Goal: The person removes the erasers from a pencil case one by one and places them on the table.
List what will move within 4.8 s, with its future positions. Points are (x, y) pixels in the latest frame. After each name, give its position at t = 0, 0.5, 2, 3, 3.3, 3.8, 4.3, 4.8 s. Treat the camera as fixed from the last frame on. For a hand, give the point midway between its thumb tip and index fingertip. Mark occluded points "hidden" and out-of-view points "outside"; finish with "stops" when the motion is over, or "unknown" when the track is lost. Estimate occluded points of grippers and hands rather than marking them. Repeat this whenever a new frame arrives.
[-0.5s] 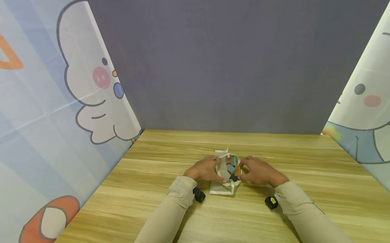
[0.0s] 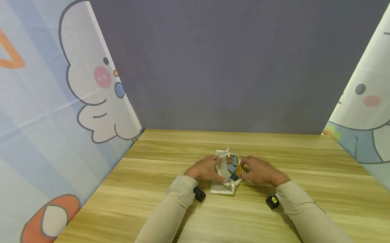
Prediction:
orange and gray eraser: (239, 169) (240, 169) (241, 167) (242, 164) (243, 162) (246, 159) (252, 156) (257, 155)
right hand: (241, 175) (241, 173) (241, 172) (241, 168) (243, 166) (247, 161) (252, 158) (259, 156)

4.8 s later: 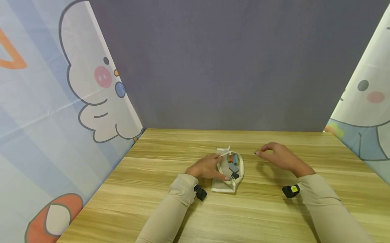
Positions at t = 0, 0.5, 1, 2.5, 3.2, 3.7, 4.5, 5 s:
orange and gray eraser: (258, 153) (264, 152) (270, 152) (278, 155) (280, 157) stops
right hand: (260, 154) (267, 152) (274, 153) (284, 158) (287, 159) stops

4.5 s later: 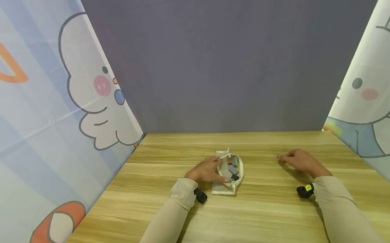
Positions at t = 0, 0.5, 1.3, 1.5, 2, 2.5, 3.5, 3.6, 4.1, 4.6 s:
right hand: (286, 161) (287, 161) (287, 161) (288, 162) (286, 162) (287, 161) (286, 157) (286, 157) (282, 154) (277, 153)

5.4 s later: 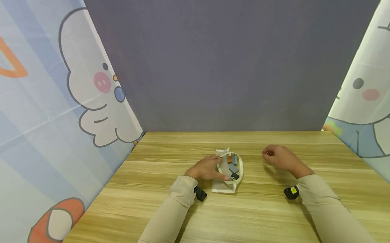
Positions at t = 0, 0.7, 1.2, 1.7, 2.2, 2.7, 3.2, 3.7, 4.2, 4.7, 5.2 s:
right hand: (265, 156) (256, 159) (250, 163) (244, 166) (241, 167) (238, 172) (239, 174) (237, 177) (237, 176) (238, 175) (240, 175)

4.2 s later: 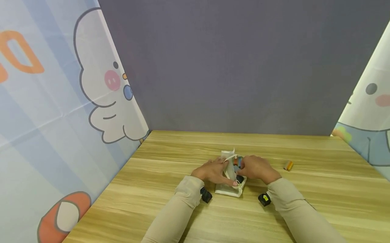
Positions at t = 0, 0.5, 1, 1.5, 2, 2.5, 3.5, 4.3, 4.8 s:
flat blue-gray eraser: (237, 169) (238, 169) (238, 169) (239, 169) (239, 169) (240, 167) (242, 162) (249, 162) (255, 160)
right hand: (242, 178) (244, 177) (246, 177) (247, 178) (247, 177) (247, 175) (248, 170) (257, 169) (265, 168)

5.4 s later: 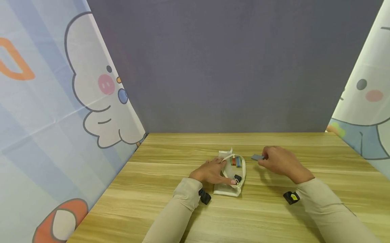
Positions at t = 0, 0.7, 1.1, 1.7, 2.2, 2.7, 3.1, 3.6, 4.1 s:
flat blue-gray eraser: (258, 157) (265, 155) (266, 155) (270, 158) (271, 160) (271, 161) stops
right hand: (264, 163) (272, 161) (275, 161) (277, 163) (277, 165) (278, 165) (278, 167) (282, 167) (282, 168)

